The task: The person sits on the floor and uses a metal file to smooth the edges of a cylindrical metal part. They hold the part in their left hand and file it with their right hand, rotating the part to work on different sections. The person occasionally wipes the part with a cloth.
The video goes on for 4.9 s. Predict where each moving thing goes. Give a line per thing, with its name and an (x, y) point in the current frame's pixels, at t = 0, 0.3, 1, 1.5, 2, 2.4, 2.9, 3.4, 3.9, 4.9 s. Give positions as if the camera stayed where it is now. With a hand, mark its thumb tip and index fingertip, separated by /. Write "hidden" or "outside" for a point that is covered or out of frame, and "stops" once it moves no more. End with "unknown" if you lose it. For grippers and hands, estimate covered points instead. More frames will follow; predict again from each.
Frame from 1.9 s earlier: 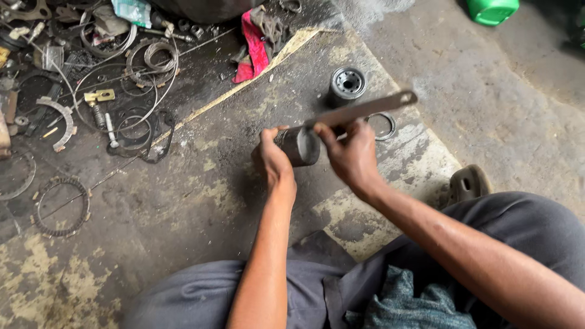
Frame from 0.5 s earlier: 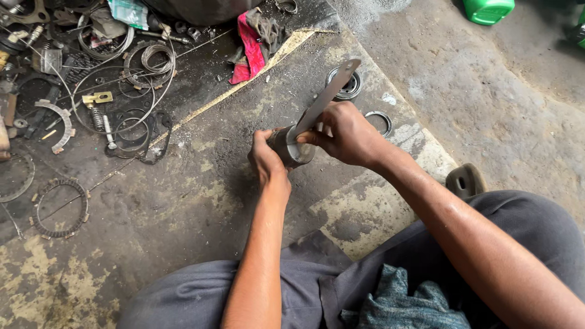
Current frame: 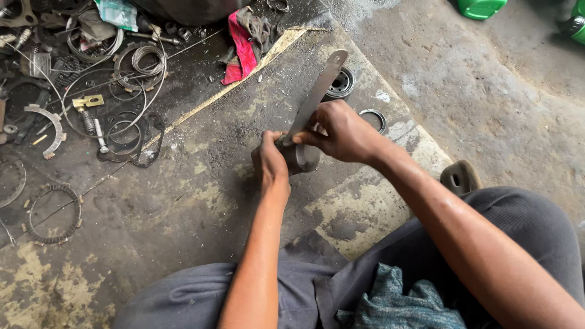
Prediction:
dark cylindrical oil filter: (299, 154) (291, 152) (284, 148) (282, 146) (281, 146) (288, 149) (284, 146) stops
flat metal blade file: (316, 95) (317, 92) (314, 97) (316, 90) (318, 99) (329, 100) (330, 106) (331, 108) (327, 108) (331, 106)
left hand: (273, 134)/(284, 135) (264, 132)/(281, 132) (260, 131)/(273, 132) (256, 130)/(270, 129) (257, 129)/(272, 131) stops
right hand: (296, 138)/(302, 129) (296, 137)/(302, 128) (290, 141)/(297, 133) (288, 135)/(299, 129) (288, 136)/(295, 132) (290, 128)/(294, 124) (298, 132)/(301, 127) stops

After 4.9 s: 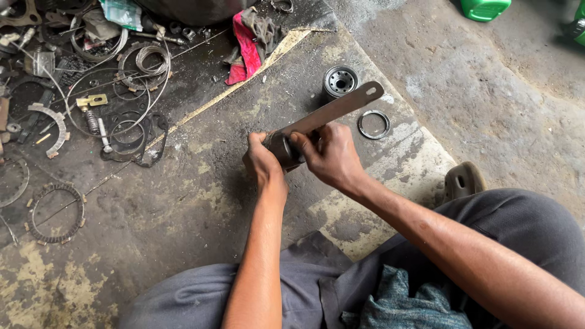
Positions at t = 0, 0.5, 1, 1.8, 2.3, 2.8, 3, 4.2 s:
flat metal blade file: (332, 110) (328, 114) (325, 114) (336, 109) (332, 107) (330, 114) (330, 112) (351, 94)
right hand: (299, 136)/(301, 131) (297, 138)/(298, 132) (294, 138)/(295, 133) (298, 134)/(297, 130) (298, 133)/(299, 131) (299, 139)/(299, 136) (303, 135)/(300, 130) (309, 124)/(309, 120)

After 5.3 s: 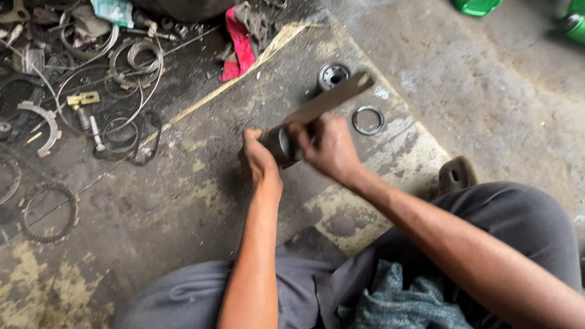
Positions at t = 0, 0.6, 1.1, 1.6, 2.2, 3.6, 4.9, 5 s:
flat metal blade file: (329, 100) (331, 103) (353, 86) (357, 71) (340, 79) (326, 89) (322, 96) (325, 94)
left hand: (254, 130)/(268, 133) (255, 133)/(270, 135) (250, 130)/(266, 127) (249, 126)/(259, 125) (245, 125)/(260, 119) (247, 124)/(260, 120) (248, 127)/(261, 124) (252, 127)/(263, 125)
right hand: (293, 132)/(294, 127) (298, 128)/(296, 122) (315, 112)/(317, 112) (313, 102)/(315, 99) (299, 108)/(298, 109) (287, 120)/(288, 117) (292, 131)/(291, 124) (289, 126)/(290, 119)

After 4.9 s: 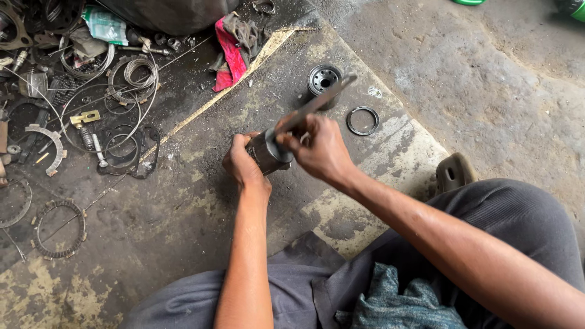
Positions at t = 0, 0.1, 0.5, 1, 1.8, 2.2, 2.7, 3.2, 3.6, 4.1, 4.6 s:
dark cylindrical oil filter: (270, 152) (273, 153) (266, 153) (271, 151) (280, 148) (273, 152) (278, 155) (276, 153) (277, 153) (279, 150) (288, 147)
flat metal blade file: (314, 104) (316, 102) (312, 104) (315, 93) (331, 90) (326, 99) (331, 100) (328, 100) (330, 102) (335, 109) (346, 108)
left hand: (244, 138)/(256, 133) (247, 137)/(258, 134) (244, 139)/(255, 135) (246, 137)/(259, 134) (251, 140)/(264, 137) (250, 140)/(262, 138) (252, 138)/(265, 137) (250, 139)/(262, 138) (249, 139)/(262, 137) (256, 131)/(264, 130) (269, 124)/(276, 119)
right hand: (285, 140)/(285, 133) (283, 135)/(284, 128) (284, 140)/(283, 130) (289, 135)/(294, 134) (299, 131)/(299, 130) (298, 137)/(296, 133) (300, 134)/(298, 136) (296, 138)/(293, 137) (299, 138)/(297, 139) (304, 135)/(303, 133) (307, 130)/(309, 127)

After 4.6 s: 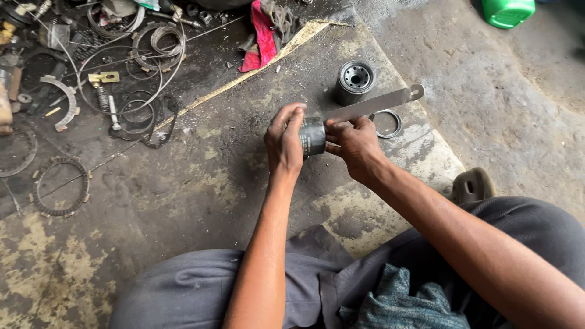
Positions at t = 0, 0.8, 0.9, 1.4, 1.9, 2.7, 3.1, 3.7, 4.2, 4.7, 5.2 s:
dark cylindrical oil filter: (312, 136) (299, 130) (301, 134) (301, 130) (299, 135) (305, 134) (308, 133) (294, 132) (302, 139) stops
flat metal blade file: (373, 105) (381, 79) (386, 80) (378, 80) (361, 95) (369, 103) (376, 100) (359, 102) (357, 99) (360, 100) (364, 97)
left hand: (297, 110)/(303, 106) (277, 112)/(289, 113) (282, 113)/(291, 109) (280, 113)/(291, 109) (279, 120)/(289, 115) (283, 120)/(294, 116) (287, 118)/(296, 113) (273, 119)/(284, 113) (278, 119)/(290, 115) (277, 124)/(287, 120) (280, 119)/(292, 117)
right hand: (330, 122)/(332, 120) (332, 101)/(329, 102) (332, 103)/(332, 104) (327, 105)/(323, 107) (319, 117)/(320, 117) (328, 120)/(330, 115) (329, 119)/(332, 114) (316, 117)/(318, 112) (318, 119)/(319, 116) (315, 120)/(317, 121) (315, 116)/(315, 121)

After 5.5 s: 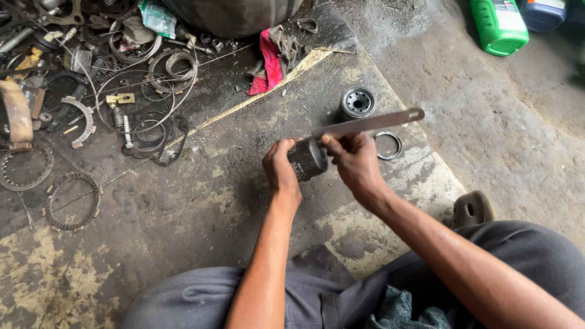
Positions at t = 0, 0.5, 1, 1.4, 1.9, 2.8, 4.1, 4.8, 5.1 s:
right hand: (322, 137)/(321, 142) (325, 137)/(324, 142) (325, 137)/(327, 141) (324, 139)/(326, 146) (324, 140)/(324, 144) (326, 143)/(325, 149) (324, 143)/(325, 148) (328, 139)/(329, 145) (333, 138)/(335, 143)

